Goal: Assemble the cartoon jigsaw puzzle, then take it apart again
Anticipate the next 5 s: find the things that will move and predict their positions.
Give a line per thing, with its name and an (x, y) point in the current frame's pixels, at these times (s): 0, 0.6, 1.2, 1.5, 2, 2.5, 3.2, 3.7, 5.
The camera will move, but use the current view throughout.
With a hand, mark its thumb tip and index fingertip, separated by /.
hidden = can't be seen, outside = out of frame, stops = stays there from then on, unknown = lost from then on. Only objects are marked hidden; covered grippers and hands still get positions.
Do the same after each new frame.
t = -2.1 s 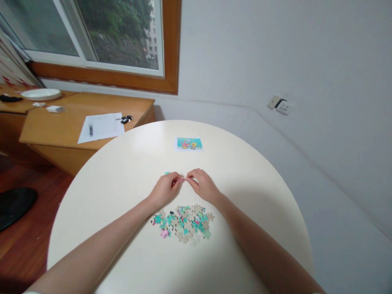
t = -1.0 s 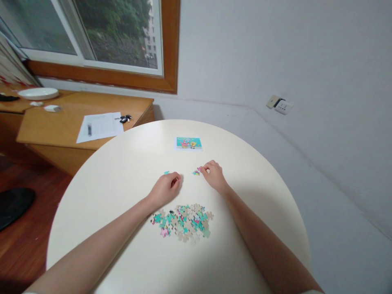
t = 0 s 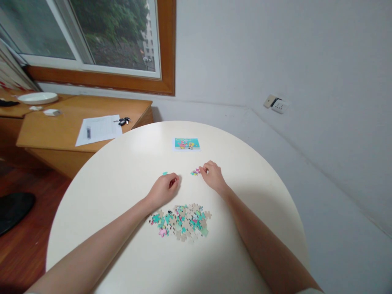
left hand: (177, 182)/(180, 185) (177, 182)/(180, 186) (177, 182)/(180, 186) (177, 182)/(179, 186) (177, 182)/(179, 186) (177, 182)/(179, 186) (177, 182)/(179, 187) (188, 193)/(185, 196) (185, 180)/(180, 186)
right hand: (200, 168)/(203, 175) (193, 173)/(194, 172) (197, 169)/(199, 170) (204, 163)/(203, 164) (205, 166)/(203, 166) (205, 167)/(203, 166) (204, 168)/(203, 169) (207, 163)/(206, 167) (197, 168)/(194, 170)

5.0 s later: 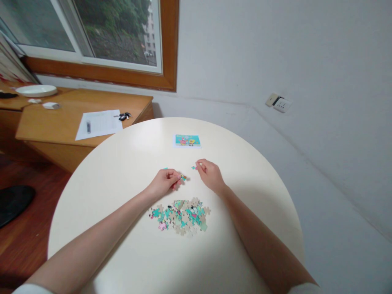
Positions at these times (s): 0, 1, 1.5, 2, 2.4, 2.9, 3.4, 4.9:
green patterned jigsaw piece: (184, 177) (184, 174) (196, 172) (200, 171) stops
teal jigsaw piece: hidden hidden hidden hidden hidden hidden (182, 203) (165, 172)
left hand: (186, 176)/(180, 181) (184, 172)/(181, 179) (183, 173)/(181, 177) (182, 173)/(182, 177) (183, 173)/(181, 177) (188, 183)/(183, 187) (184, 207)/(184, 205) (169, 174)/(168, 169)
right hand: (198, 165)/(195, 166) (187, 173)/(188, 180) (196, 172)/(202, 178) (200, 171)/(206, 178) (199, 171)/(208, 177) (225, 150)/(230, 162) (224, 150)/(228, 162) (222, 152)/(225, 162)

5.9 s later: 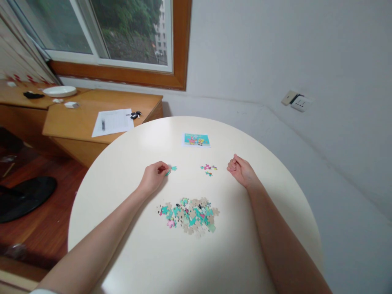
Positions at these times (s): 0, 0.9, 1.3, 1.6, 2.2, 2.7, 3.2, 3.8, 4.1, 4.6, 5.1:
light green jigsaw piece: (184, 201) (184, 201) (185, 201) (184, 200) (186, 199) (182, 178) (181, 175) stops
left hand: (169, 170)/(169, 171) (171, 173)/(173, 176) (185, 206)/(190, 202) (184, 205)/(188, 202) (185, 202)/(189, 204) (185, 177)/(179, 181) (181, 175)/(176, 177) (179, 174)/(175, 176) (178, 175)/(175, 176) (180, 175)/(177, 175) (182, 178)/(180, 175)

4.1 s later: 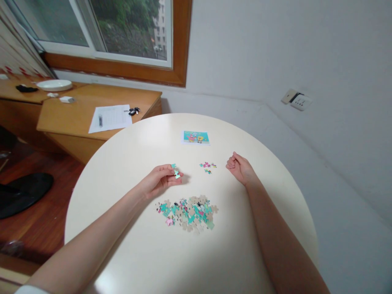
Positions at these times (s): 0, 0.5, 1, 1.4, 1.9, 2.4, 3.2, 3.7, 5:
light green jigsaw piece: (177, 174) (177, 173) (178, 172) (177, 171) (184, 177) (208, 169) (207, 172) (187, 177) (162, 165)
left hand: (177, 172)/(174, 173) (179, 173)/(176, 172) (181, 176)/(179, 173) (181, 173)/(179, 173) (184, 180)/(174, 178) (187, 181)/(177, 181) (187, 180)/(183, 182) (183, 176)/(179, 184) (160, 164)/(158, 171)
right hand: (233, 151)/(234, 161) (233, 150)/(234, 161) (233, 150)/(234, 161) (231, 151)/(233, 161) (190, 173)/(194, 180) (211, 167)/(215, 175) (206, 173)/(209, 180) (191, 179)/(193, 185) (190, 182)/(195, 183)

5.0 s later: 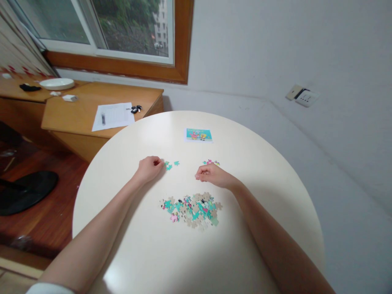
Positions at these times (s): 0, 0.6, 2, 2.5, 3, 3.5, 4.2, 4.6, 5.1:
teal jigsaw piece: hidden (198, 196) (208, 167) (209, 167) (207, 165) (207, 164) (194, 168) (187, 174) (168, 164)
left hand: (164, 162)/(161, 169) (162, 163)/(161, 169) (162, 163)/(161, 169) (162, 163)/(161, 169) (163, 163)/(161, 169) (162, 163)/(161, 169) (185, 175)/(185, 163) (191, 182)/(191, 171) (175, 165)/(175, 161)
right hand: (193, 179)/(198, 181) (199, 200)/(196, 195) (211, 163)/(209, 164) (209, 166)/(208, 164) (208, 165)/(205, 164) (208, 163)/(206, 166) (193, 167)/(197, 172) (186, 172)/(190, 177) (190, 171)/(190, 174)

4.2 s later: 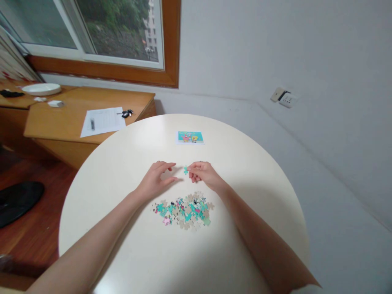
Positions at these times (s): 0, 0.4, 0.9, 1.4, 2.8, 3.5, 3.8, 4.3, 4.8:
teal jigsaw piece: (186, 170) (179, 176) (160, 167) (157, 165) (155, 168) stops
left hand: (177, 177)/(176, 166) (182, 183)/(183, 173) (167, 168)/(167, 164) (153, 166)/(157, 165) (156, 168)/(155, 171) (153, 165)/(153, 168) (151, 163)/(151, 166) (148, 162)/(148, 164) (148, 163)/(146, 165)
right hand: (185, 169)/(189, 174) (177, 174)/(182, 179) (181, 173)/(181, 176) (182, 173)/(183, 176) (184, 172)/(185, 175) (185, 171)/(185, 174) (186, 170)/(185, 174) stops

